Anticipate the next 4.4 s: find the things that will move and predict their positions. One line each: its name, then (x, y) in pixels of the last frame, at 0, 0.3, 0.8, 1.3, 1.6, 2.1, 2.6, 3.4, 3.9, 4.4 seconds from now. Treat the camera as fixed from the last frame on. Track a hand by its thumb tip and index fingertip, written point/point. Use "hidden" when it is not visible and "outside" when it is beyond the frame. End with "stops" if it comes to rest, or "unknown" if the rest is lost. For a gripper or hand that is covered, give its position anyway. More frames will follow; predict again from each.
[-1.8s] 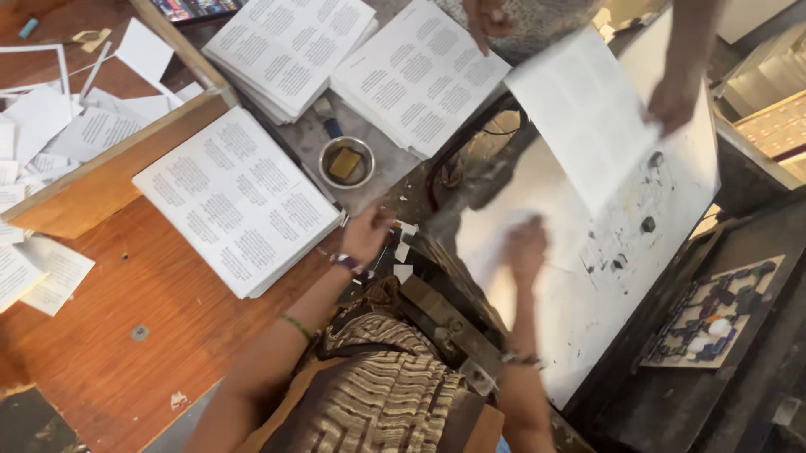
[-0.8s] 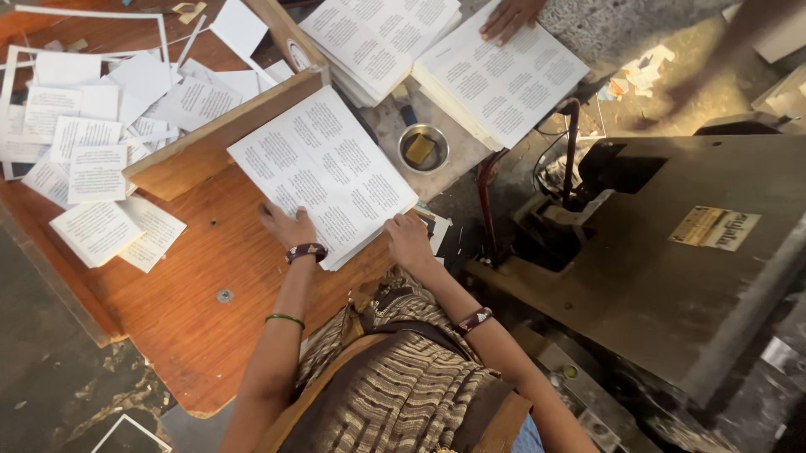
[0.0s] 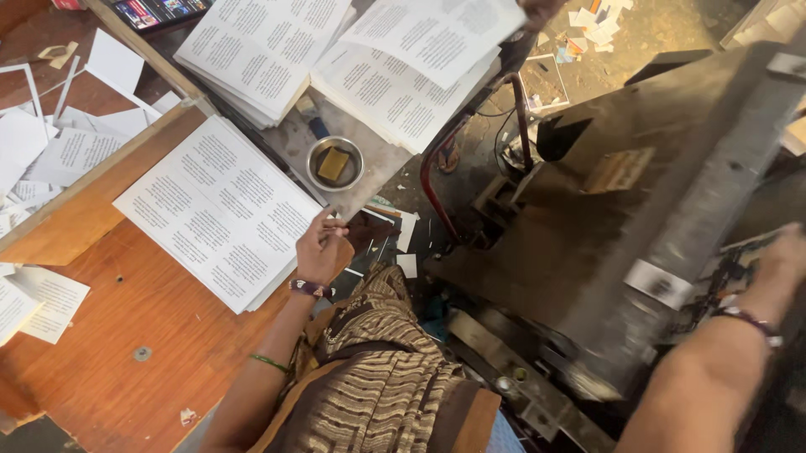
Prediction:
printed paper sheet: hidden (605, 196) (274, 196) (226, 204) (224, 211) (224, 211) (224, 211) hidden hidden hidden
printed paper sheet: (435, 28) (435, 28) (435, 28) hidden hidden hidden (524, 230) (230, 208) (223, 211) (223, 211)
left hand: (337, 230)/(331, 208) (378, 226)/(375, 202) (256, 225)/(236, 211) (218, 247)/(182, 233) (214, 253)/(184, 237) (304, 230)/(282, 209) (386, 222)/(383, 201) (219, 249)/(190, 237) (209, 254)/(163, 246) (320, 234)/(310, 210)
right hand: (782, 226)/(776, 224) (567, 214)/(580, 199) (334, 278)/(338, 246) (319, 258)/(320, 249) (355, 235)/(351, 229) (799, 193)/(792, 189) (512, 210)/(535, 193) (318, 262)/(324, 252) (444, 221)/(430, 213) (781, 225)/(777, 223)

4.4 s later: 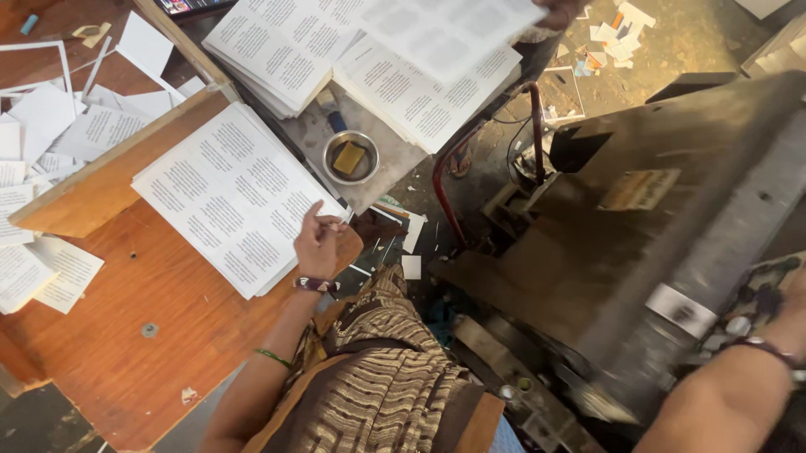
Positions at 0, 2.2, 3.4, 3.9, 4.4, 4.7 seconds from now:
printed paper sheet: (451, 25) hidden (244, 195) (236, 198) stops
printed paper sheet: (416, 94) (416, 94) hidden hidden hidden (630, 214)
left hand: (330, 227)/(322, 203) (359, 231)/(359, 216) (234, 225)/(223, 214) (224, 232)/(205, 216) (296, 212)/(283, 195) (371, 223)/(369, 203)
right hand: (792, 252)/(788, 249) (802, 251)/(793, 249) (329, 255)/(329, 243) (399, 237)/(391, 229) unknown

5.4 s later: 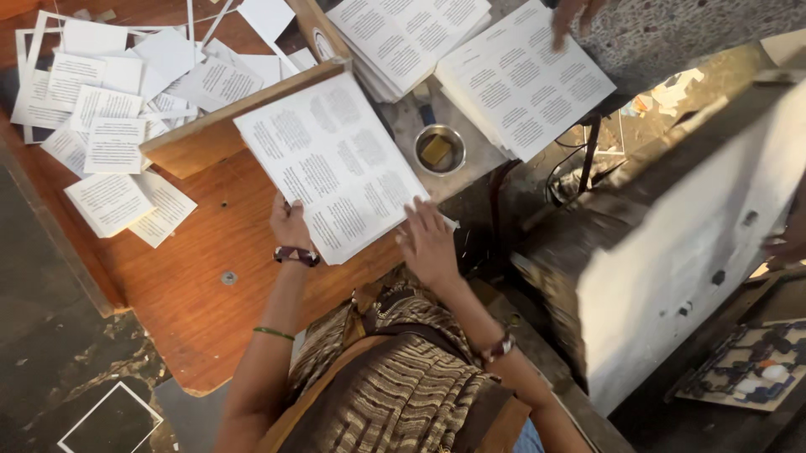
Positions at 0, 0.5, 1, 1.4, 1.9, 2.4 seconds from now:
printed paper sheet: (690, 258) hidden hidden hidden (480, 170) (335, 168)
left hand: (300, 198)/(289, 179) (309, 191)/(270, 176) (345, 189)/(319, 163) (425, 217)/(424, 199) (423, 193)/(417, 169) (303, 196)/(291, 180)
right hand: (401, 237)/(409, 204) (411, 213)/(415, 176) outside (716, 298)/(727, 290) (443, 246)/(460, 218) (409, 167)/(421, 146)

